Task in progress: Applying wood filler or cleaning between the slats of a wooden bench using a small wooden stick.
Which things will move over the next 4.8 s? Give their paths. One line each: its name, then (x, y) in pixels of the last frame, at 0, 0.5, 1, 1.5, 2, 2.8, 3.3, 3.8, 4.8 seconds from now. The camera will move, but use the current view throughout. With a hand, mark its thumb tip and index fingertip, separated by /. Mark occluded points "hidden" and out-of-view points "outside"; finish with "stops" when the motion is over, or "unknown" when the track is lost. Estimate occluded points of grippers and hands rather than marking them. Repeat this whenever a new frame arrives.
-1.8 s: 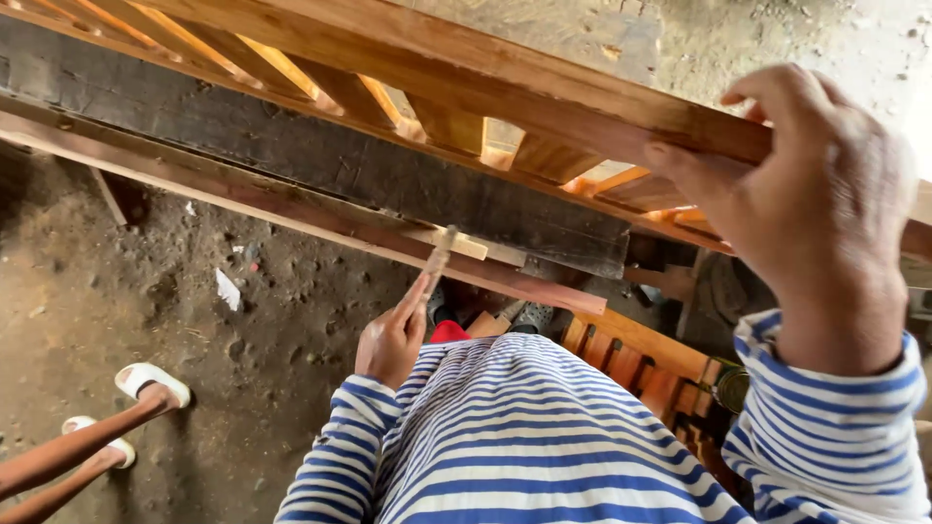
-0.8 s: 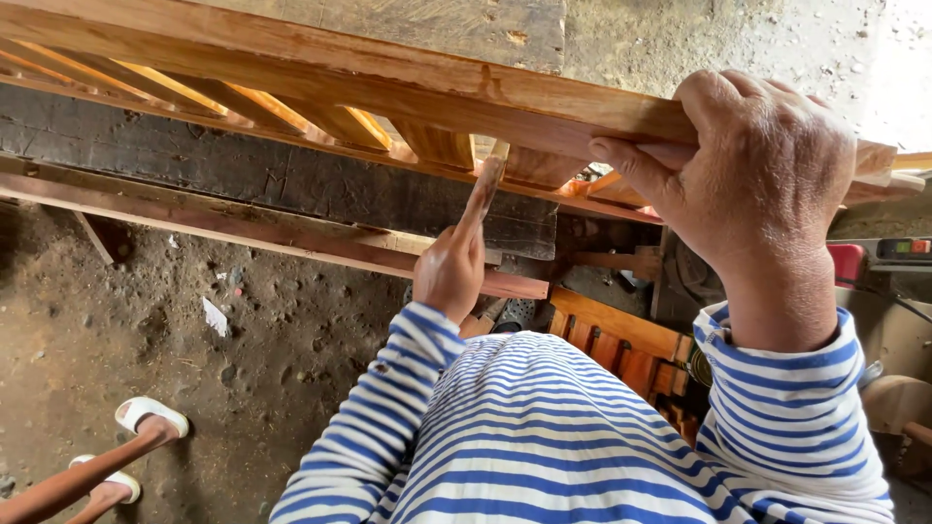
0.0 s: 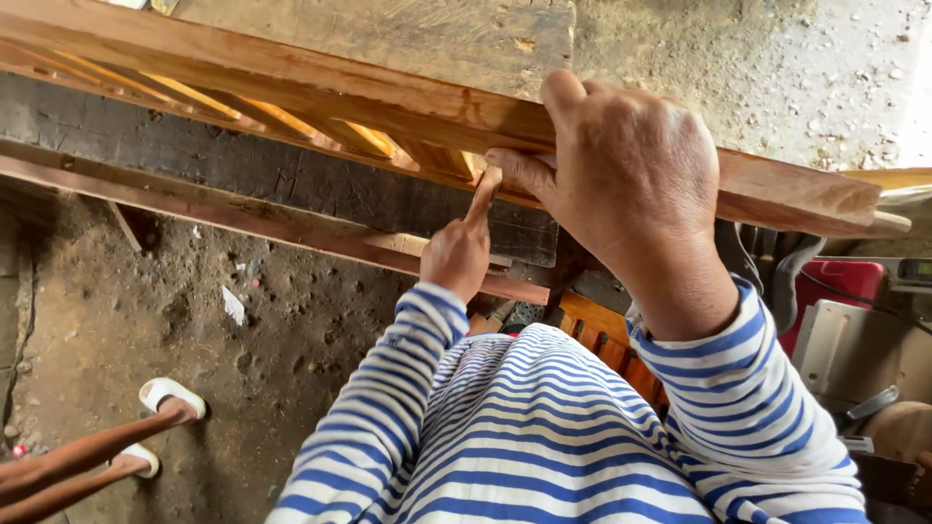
small flat wooden stick: (486, 188) (488, 192) (492, 190) (487, 180) (490, 177) (485, 165) (490, 176) (496, 171) (492, 199)
long varnished slatted wooden panel: (408, 122) (405, 119) (416, 119) (402, 116) (407, 122) (327, 98) (333, 123) (369, 151) (397, 142)
left hand: (482, 223)/(490, 171) (483, 234)/(480, 181) (486, 228)/(487, 177) (486, 214)/(489, 164) (488, 184)/(496, 164) (477, 184)/(505, 140) (487, 225)/(481, 177) (497, 205)/(493, 149) (491, 230)/(489, 181)
right hand: (489, 152)/(579, 125) (495, 148)/(586, 129) (488, 150)/(588, 129) (493, 154)/(591, 124) (485, 154)/(589, 131) (501, 136)/(622, 140) (482, 138)/(590, 119) (489, 136)/(562, 92) (481, 145)/(577, 111)

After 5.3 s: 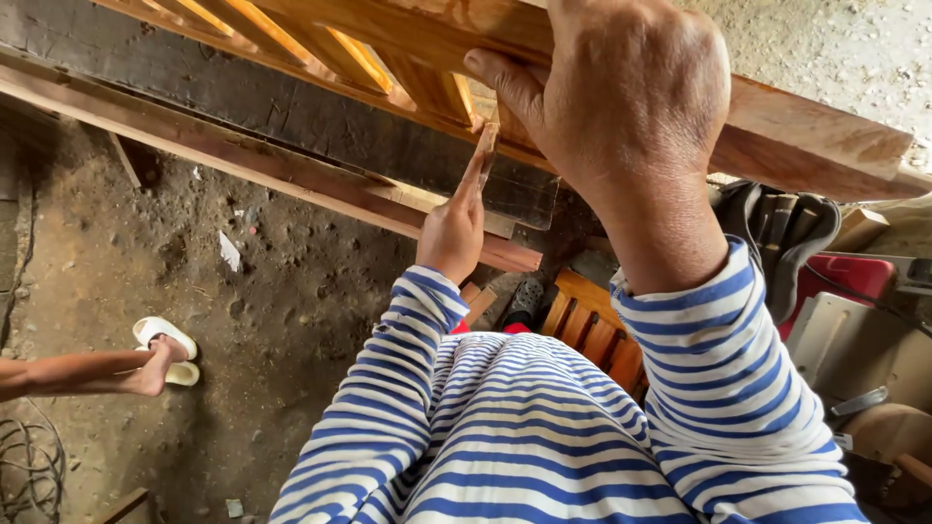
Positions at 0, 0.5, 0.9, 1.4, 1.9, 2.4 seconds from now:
small flat wooden stick: (482, 157) (484, 147) (462, 183) (491, 115) (488, 113) (483, 119)
long varnished slatted wooden panel: (379, 41) (377, 39) (351, 32) (358, 41) (365, 40) (372, 45)
left hand: (479, 194)/(474, 144) (483, 175)/(482, 133) (450, 235)/(445, 196) (485, 138)/(488, 100) (498, 124)/(493, 87) (474, 142)/(486, 91)
right hand: (468, 49)/(553, 12) (473, 51)/(555, 4) (481, 44)/outside (466, 49)/(555, 7) (465, 52)/(552, 24) (468, 51)/(559, 8)

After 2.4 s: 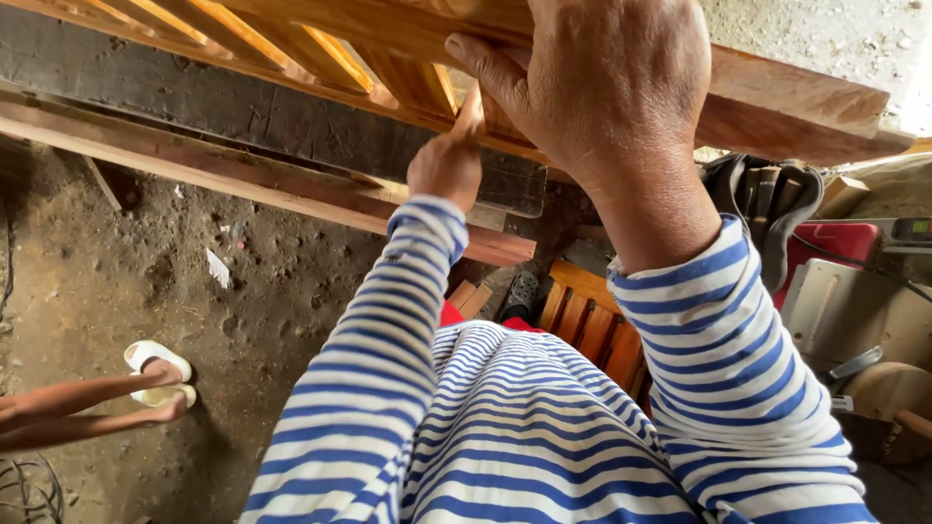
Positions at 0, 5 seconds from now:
small flat wooden stick: (470, 111) (465, 138)
left hand: (463, 134)/(471, 82) (445, 191)/(471, 124)

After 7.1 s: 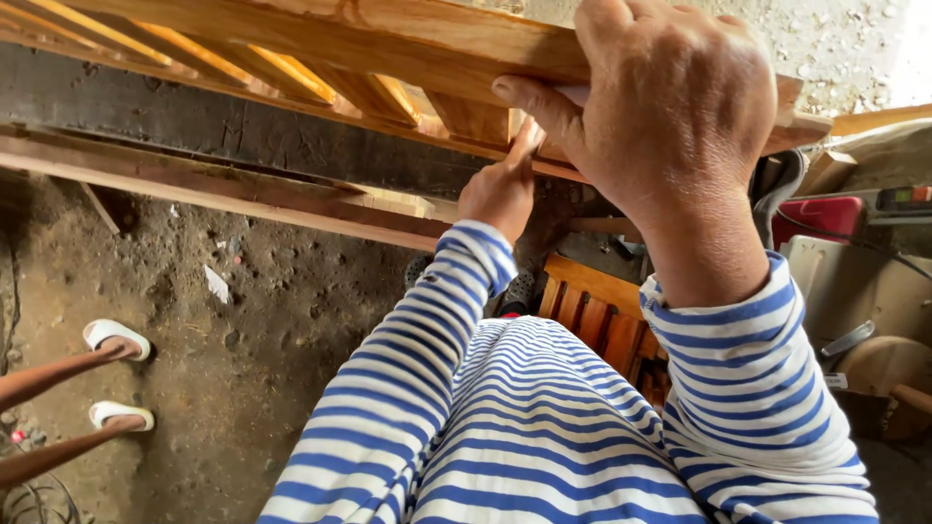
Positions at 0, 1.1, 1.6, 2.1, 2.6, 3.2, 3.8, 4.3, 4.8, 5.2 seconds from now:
small flat wooden stick: (527, 140) (522, 146) (528, 143) (540, 125) (521, 141) (257, 177) (283, 184) (185, 181) (273, 86) (377, 210)
long varnished slatted wooden panel: (342, 61) (305, 84) (315, 71) (326, 57) (282, 52) (193, 21) (198, 2) (195, 4) (215, 4) (193, 6)
left hand: (525, 161)/(532, 119) (521, 185)/(528, 125) (525, 189)/(526, 131) (526, 180)/(529, 126) (510, 168)/(527, 117) (243, 195)/(256, 138) (262, 105)/(275, 110) (201, 82)/(181, 113) (300, 134)/(254, 58) (369, 246)/(378, 200)
right hand: (496, 74)/(602, 34) (520, 55)/(617, 12) unknown

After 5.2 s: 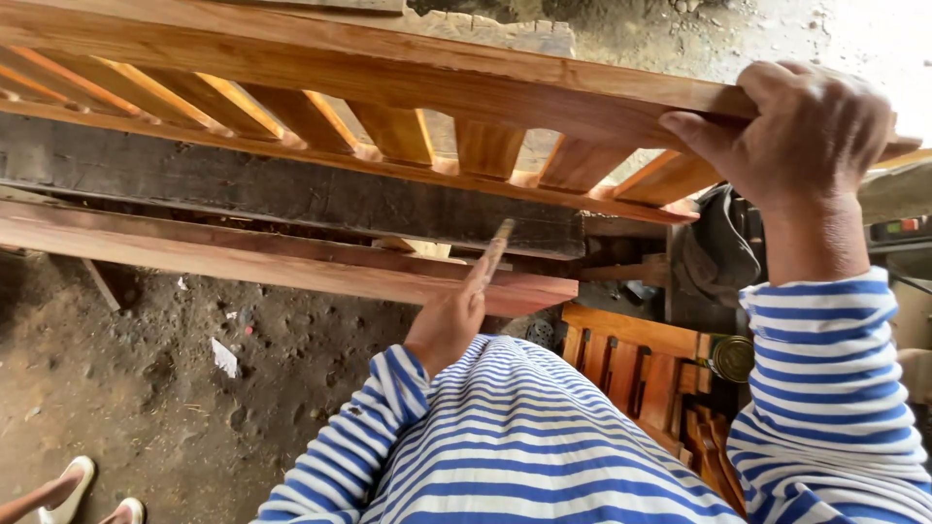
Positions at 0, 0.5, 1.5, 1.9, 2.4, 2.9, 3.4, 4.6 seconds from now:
small flat wooden stick: (488, 262) (608, 203) (617, 191) (613, 184) (618, 197) (592, 280) (612, 212) (677, 229)
long varnished slatted wooden panel: (357, 99) (479, 112) (533, 116) (523, 123) (516, 125) (515, 142) (508, 141) (530, 135)
left hand: (483, 295)/(486, 254) (603, 234)/(608, 184) (619, 216)/(618, 165) (614, 213)/(609, 169) (613, 234)/(613, 186) (582, 317)/(582, 273) (608, 247)/(611, 198) (673, 248)/(683, 212)
right hand: (665, 116)/(755, 118) (650, 124)/(747, 121) (648, 126)/(745, 120) (645, 125)/(747, 118) (642, 126)/(744, 123) (646, 137)/(752, 132) (641, 137)/(747, 133) (651, 128)/(735, 105)

